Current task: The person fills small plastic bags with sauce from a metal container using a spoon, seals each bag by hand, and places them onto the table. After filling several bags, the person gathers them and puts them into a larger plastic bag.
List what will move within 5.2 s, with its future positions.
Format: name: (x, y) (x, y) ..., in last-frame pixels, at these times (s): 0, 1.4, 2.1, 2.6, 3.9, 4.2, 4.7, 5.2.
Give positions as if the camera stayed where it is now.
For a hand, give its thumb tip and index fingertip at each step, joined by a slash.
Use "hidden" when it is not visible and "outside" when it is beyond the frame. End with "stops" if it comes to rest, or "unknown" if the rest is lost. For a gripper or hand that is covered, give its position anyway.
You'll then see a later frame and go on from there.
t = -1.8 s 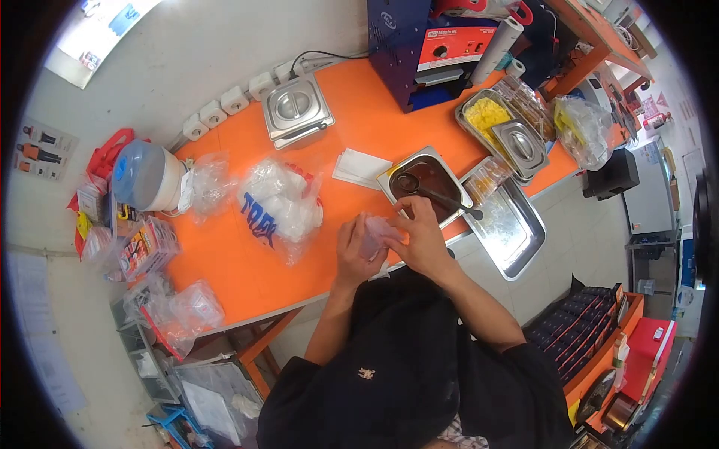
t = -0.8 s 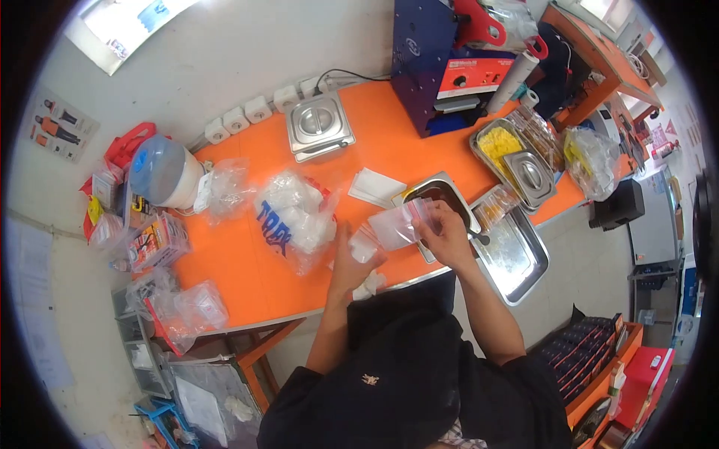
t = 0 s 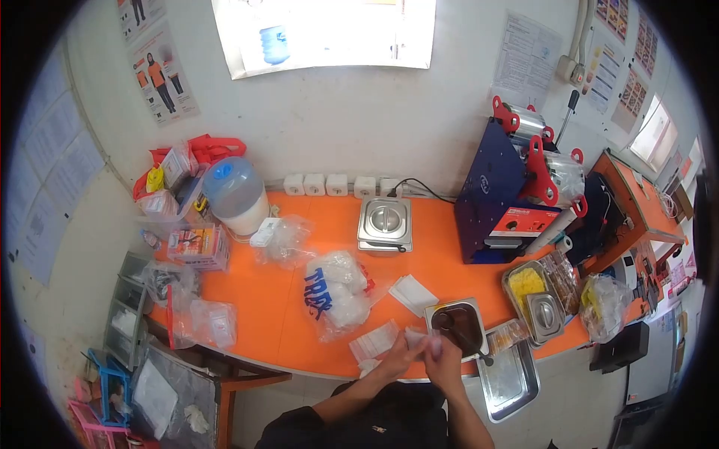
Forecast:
bunch of small empty zip bags: (422, 341) (416, 374) (424, 344) (427, 390) (427, 398) (431, 374) (430, 373) hidden
small clear zip bag: hidden hidden hidden hidden (470, 379) (452, 371) (444, 370) (444, 382)
left hand: (424, 337)/(424, 332) (423, 338)/(436, 364) (429, 329)/(442, 330) (448, 384)/(457, 377) (439, 392)/(453, 387) (447, 382)/(452, 376) (446, 379)/(444, 376) (440, 384)/(441, 379)
right hand: (424, 344)/(430, 342) (423, 378)/(421, 362) (441, 366)/(450, 363) (441, 380)/(443, 373) (487, 363)/(489, 361) (455, 374)/(461, 364) (441, 380)/(451, 381) (443, 387)/(447, 390)

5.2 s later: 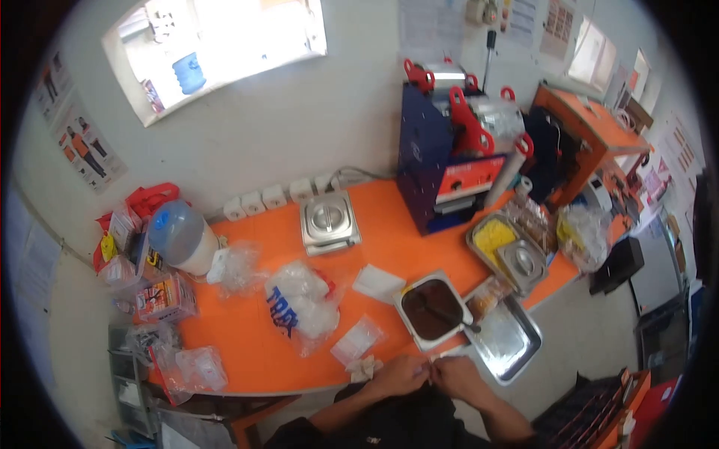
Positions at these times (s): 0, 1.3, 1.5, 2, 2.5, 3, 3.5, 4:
black ladle: (444, 314) (437, 305) (434, 310) (440, 308) (458, 307) (456, 304) (454, 299) (435, 312)
bunch of small empty zip bags: hidden (375, 345) (374, 341) (381, 322) (405, 311) (411, 310) (407, 309) (409, 320)
small clear zip bag: (431, 366) (393, 342) (393, 336) (400, 315) (421, 304) (429, 299) (424, 299) (440, 311)
left hand: (427, 370)/(428, 364) (401, 352)/(395, 333) (398, 345)/(393, 326) (404, 324)/(401, 302) (423, 311)/(418, 291) (430, 306)/(423, 288) (430, 305)/(421, 290) (433, 317)/(429, 303)
right hand: (433, 371)/(439, 372) (448, 317)/(445, 308) (443, 318)/(442, 312) (448, 316)/(449, 310) (463, 318)/(466, 312) (465, 317)/(467, 310) (458, 319)/(461, 311) (452, 316)/(454, 312)

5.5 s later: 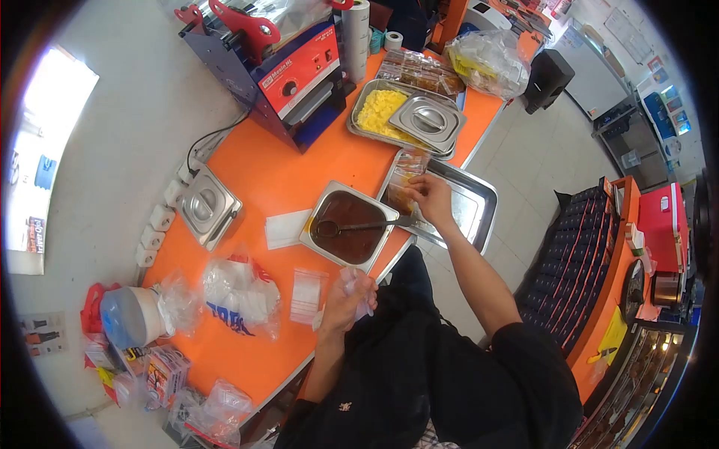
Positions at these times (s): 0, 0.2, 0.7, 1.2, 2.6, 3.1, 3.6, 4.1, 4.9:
bunch of small empty zip bags: (358, 294) (355, 279) (342, 288) (347, 299) (343, 307) (313, 308) (305, 300) (304, 275) (312, 259)
small clear zip bag: hidden hidden (354, 267) (361, 284) (354, 280) (320, 302) (307, 289) (308, 259) (317, 244)
left hand: (365, 278)/(367, 279) (379, 276)/(370, 276) (362, 280)/(361, 269) (369, 294)/(369, 293) (360, 294)/(349, 288) (341, 302)/(320, 286) (327, 291)/(307, 273) (325, 261)/(304, 246) (332, 244)/(310, 229)
right hand: (409, 189)/(414, 180) (399, 208)/(402, 196) (374, 259)/(376, 255) (364, 284)/(378, 276) (374, 281)/(384, 281) (360, 227)/(356, 221) (357, 237)/(356, 231) (370, 234)/(370, 227) (368, 240)/(363, 232)

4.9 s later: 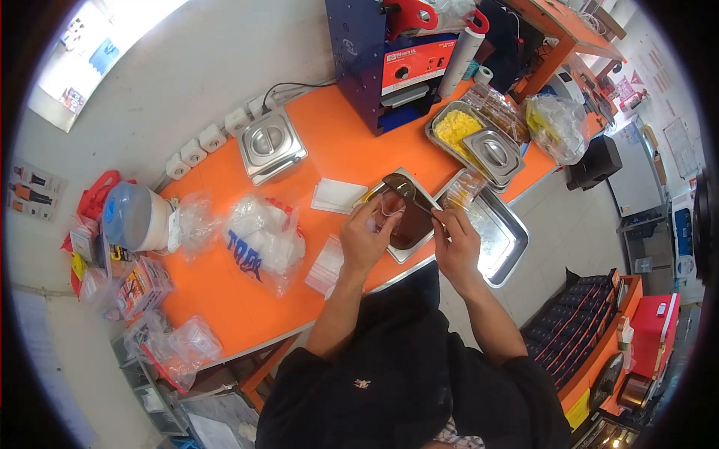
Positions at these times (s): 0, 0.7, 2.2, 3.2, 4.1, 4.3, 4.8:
black ladle: (418, 203) (418, 218) (410, 221) stops
bunch of small empty zip bags: (372, 222) (367, 226) (394, 253) (407, 283) (389, 269) stops
small clear zip bag: (390, 207) (386, 208) (421, 248) (483, 199) stops
small clear zip bag: hidden hidden hidden hidden (418, 259) (404, 258) (412, 267)
left hand: (396, 216)/(381, 195) (393, 217)/(377, 202) (419, 247)/(421, 241) (421, 278)/(425, 251) (412, 270)/(410, 270) (413, 273)/(408, 275) (410, 273)/(406, 273)
right hand: (435, 222)/(435, 212) (425, 229)/(427, 220) (432, 249)/(440, 217) (460, 226)/(464, 211) (424, 248)/(433, 240) (411, 273)/(421, 275) (423, 273)/(433, 279)

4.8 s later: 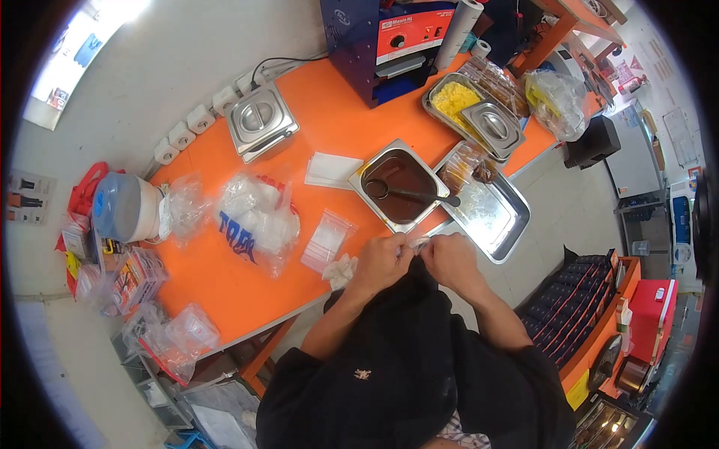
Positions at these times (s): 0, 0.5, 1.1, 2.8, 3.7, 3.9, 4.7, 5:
black ladle: (411, 194) (411, 194) (399, 187) hidden (403, 183) (398, 181) (396, 185) (391, 189)
bunch of small empty zip bags: (389, 251) (385, 254) (346, 240) hidden (353, 234) (355, 237) (357, 240) (347, 239)
small clear zip bag: (413, 242) (405, 226) (365, 230) hidden (371, 225) (373, 229) (374, 229) (368, 228)
left hand: (412, 249)/(406, 249) (408, 250)/(400, 226) (378, 245)/(363, 219) unknown
right hand: (424, 248)/(435, 255) (415, 236)/(426, 240) (414, 191)/(410, 187) unknown

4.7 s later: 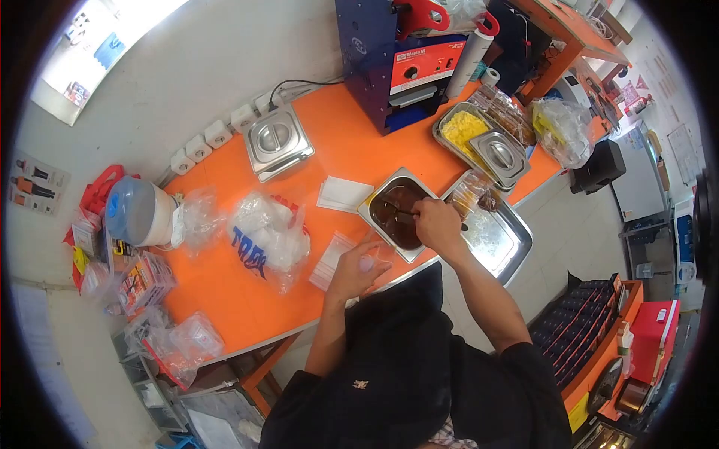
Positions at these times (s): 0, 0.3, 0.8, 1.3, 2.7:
black ladle: (404, 212) (399, 216) (415, 218) (434, 207) (436, 220)
bunch of small empty zip bags: (365, 263) (355, 262) (356, 243) (377, 220) (391, 234)
small clear zip bag: (382, 254) (376, 252) (376, 231) (397, 207) (419, 219)
left hand: (389, 266)/(383, 245) (381, 264)/(373, 240) (377, 241)/(370, 221) (400, 216)/(390, 197) (417, 226)/(409, 210)
right hand: (416, 216)/(416, 214) (410, 220)/(410, 218) (421, 225)/(422, 220) (440, 220)/(442, 215) (436, 224)/(439, 218)

